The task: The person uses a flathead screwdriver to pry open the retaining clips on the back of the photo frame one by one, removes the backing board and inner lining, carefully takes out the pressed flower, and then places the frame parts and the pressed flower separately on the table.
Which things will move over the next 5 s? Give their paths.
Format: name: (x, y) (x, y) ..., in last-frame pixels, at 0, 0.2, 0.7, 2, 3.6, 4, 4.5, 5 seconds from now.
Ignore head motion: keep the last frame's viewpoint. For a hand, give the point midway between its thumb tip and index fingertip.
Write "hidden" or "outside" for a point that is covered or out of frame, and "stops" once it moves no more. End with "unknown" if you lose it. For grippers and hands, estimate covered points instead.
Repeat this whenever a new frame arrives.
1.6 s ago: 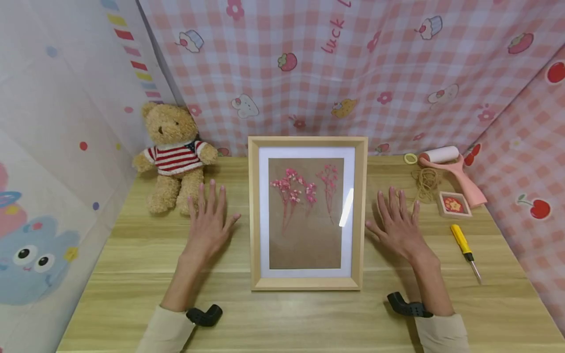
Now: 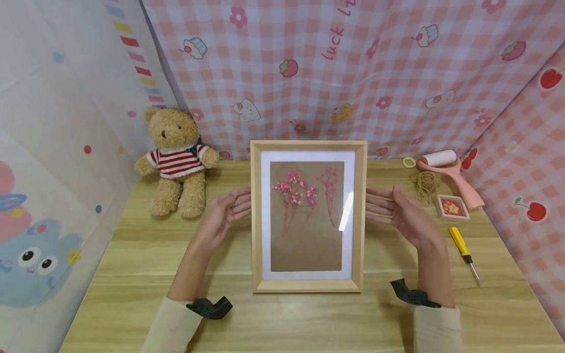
wooden photo frame: (308, 217) (308, 217) (308, 217) (309, 211) (308, 196) (309, 205) (308, 214) (303, 228)
left hand: (244, 190) (247, 194) (253, 195) (253, 196) (248, 186) (233, 183) (236, 184) (240, 195)
right hand: (372, 189) (363, 192) (352, 209) (354, 212) (349, 206) (360, 194) (365, 196) (358, 210)

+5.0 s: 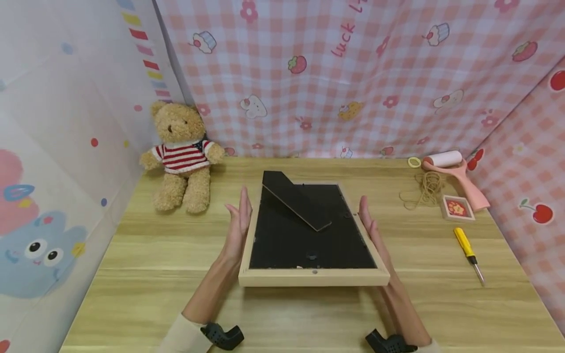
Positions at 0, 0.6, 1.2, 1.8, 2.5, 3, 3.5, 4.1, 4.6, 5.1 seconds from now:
yellow-handled screwdriver: (469, 254) (469, 254) (469, 254) (469, 254) (469, 254) (462, 245) (455, 237) (391, 214) (349, 211) (309, 205)
left hand: (246, 191) (246, 202) (252, 205) (263, 208) (262, 210) stops
right hand: (364, 209) (354, 215) (352, 217) (347, 216) (450, 233) unknown

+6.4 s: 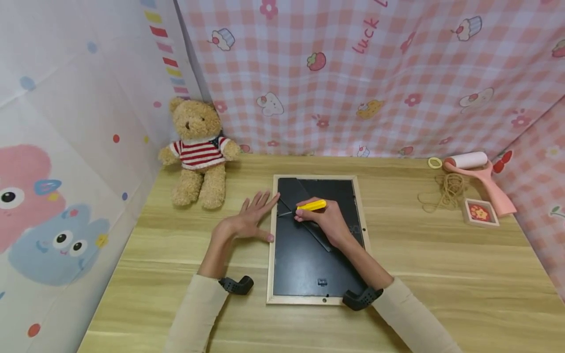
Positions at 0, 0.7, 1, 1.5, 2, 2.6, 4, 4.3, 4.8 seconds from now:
wooden photo frame: (319, 235) (319, 235) (319, 235) (319, 235) (319, 235) (319, 235) (317, 230) (319, 224) (324, 217)
yellow-handled screwdriver: (302, 208) (296, 207) (299, 207) (300, 207) (291, 208) (281, 205) (378, 184) (394, 197) (405, 217)
right hand: (295, 207) (288, 208) (291, 208) (292, 207) (284, 208) (276, 205) (363, 186) (377, 197) (388, 219)

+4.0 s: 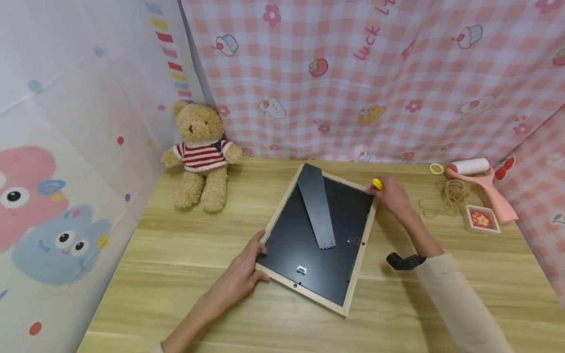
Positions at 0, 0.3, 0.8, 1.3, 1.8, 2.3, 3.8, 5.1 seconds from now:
wooden photo frame: (318, 233) (319, 228) (324, 221) (330, 222) stops
yellow-handled screwdriver: (379, 188) (395, 201) (406, 222) (414, 253) (418, 230) (351, 201) (292, 215) (279, 206)
left hand: (269, 254) (257, 247) (270, 229) (275, 214) (275, 231) stops
right hand: (364, 190) (378, 201) (389, 224) (392, 252) (396, 226) (348, 196) (287, 214) (276, 207)

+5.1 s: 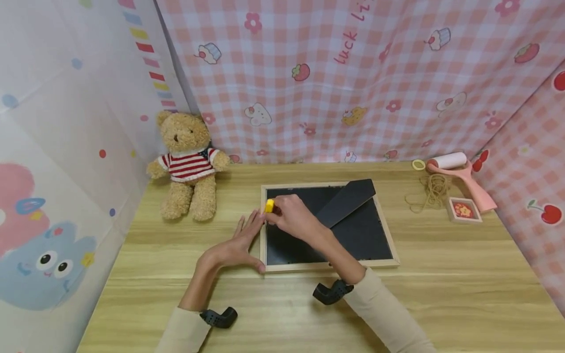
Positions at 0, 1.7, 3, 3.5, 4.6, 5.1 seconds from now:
wooden photo frame: (325, 225) (328, 232) (328, 237) (324, 233) stops
yellow-handled screwdriver: (269, 210) hidden (393, 225) (335, 194) (304, 193) (296, 191)
left hand: (266, 237) (259, 230) (282, 220) (283, 227) stops

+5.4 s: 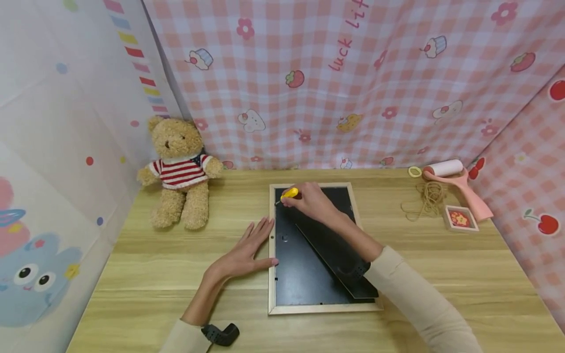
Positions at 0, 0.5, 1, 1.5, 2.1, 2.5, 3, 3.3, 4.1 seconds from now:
yellow-handled screwdriver: (286, 196) (289, 193) (275, 191) (294, 203) (307, 271) (301, 274) (294, 275) (303, 273) (296, 274)
right hand: (282, 198) (283, 195) (273, 196) (288, 207) (300, 269) (293, 272) (287, 275) (296, 270) (289, 272)

